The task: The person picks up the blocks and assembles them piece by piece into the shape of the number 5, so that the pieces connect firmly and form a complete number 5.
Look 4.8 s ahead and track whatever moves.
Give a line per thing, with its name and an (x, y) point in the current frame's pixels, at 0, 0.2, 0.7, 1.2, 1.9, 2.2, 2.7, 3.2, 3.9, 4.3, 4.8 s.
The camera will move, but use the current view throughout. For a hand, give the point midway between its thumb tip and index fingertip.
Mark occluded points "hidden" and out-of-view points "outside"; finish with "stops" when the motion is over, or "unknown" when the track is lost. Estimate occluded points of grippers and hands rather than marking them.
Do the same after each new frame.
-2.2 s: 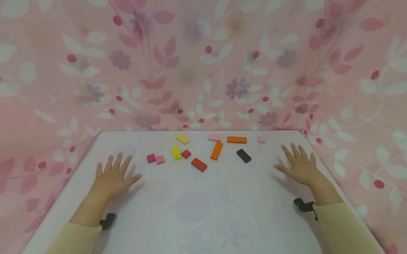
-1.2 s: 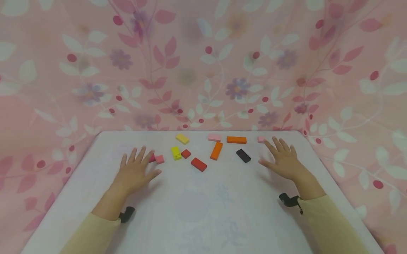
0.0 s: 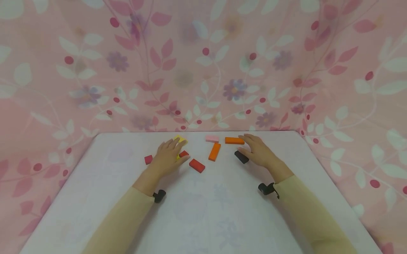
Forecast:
long pink block: (212, 138) (212, 138) (212, 138) (212, 138) (212, 138) (212, 139) (212, 139) (206, 141) stops
long orange block: (235, 140) (235, 140) (235, 140) (235, 140) (233, 141) (234, 141) (233, 141) (227, 142) (221, 141) (218, 141) (217, 141)
left hand: (185, 149) (189, 148) (198, 144) (205, 140) (208, 137) (209, 139) (205, 141) (201, 145) stops
right hand: (238, 144) (235, 141) (233, 138) (232, 137) (233, 139) (233, 140) (232, 141) (227, 141) (220, 141) (217, 141) (216, 141)

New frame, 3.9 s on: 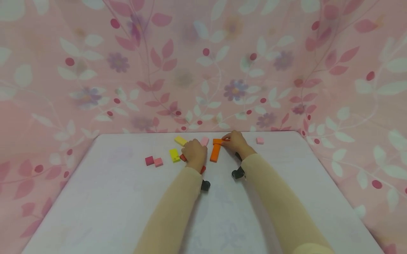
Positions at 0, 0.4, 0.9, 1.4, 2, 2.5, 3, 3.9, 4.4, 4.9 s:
long orange block: (221, 142) (219, 142) (218, 142) (218, 142) (216, 142) (216, 142) (216, 142) (214, 144) stops

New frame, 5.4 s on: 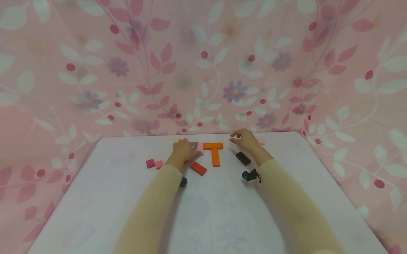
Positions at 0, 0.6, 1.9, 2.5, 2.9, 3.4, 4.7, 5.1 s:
small light pink block: (261, 141) hidden (259, 143) (255, 141) (245, 140) (235, 141) (226, 145) (226, 145)
right hand: (230, 139) (251, 136) (260, 142) (256, 141) (246, 140) (235, 141) (226, 145) (226, 145)

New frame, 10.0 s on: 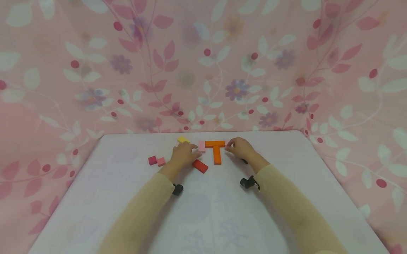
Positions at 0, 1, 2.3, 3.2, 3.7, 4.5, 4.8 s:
long red block: (200, 166) (201, 165) (202, 163) (201, 160) stops
left hand: (197, 152) (199, 166) (202, 163) stops
right hand: (225, 148) (216, 157) (223, 160) stops

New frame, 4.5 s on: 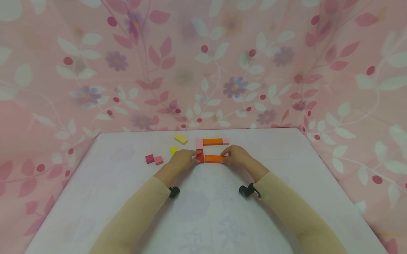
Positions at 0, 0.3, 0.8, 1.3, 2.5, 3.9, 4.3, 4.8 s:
left hand: (199, 158) (199, 158) (199, 159) (199, 158) (199, 158) (183, 154) stops

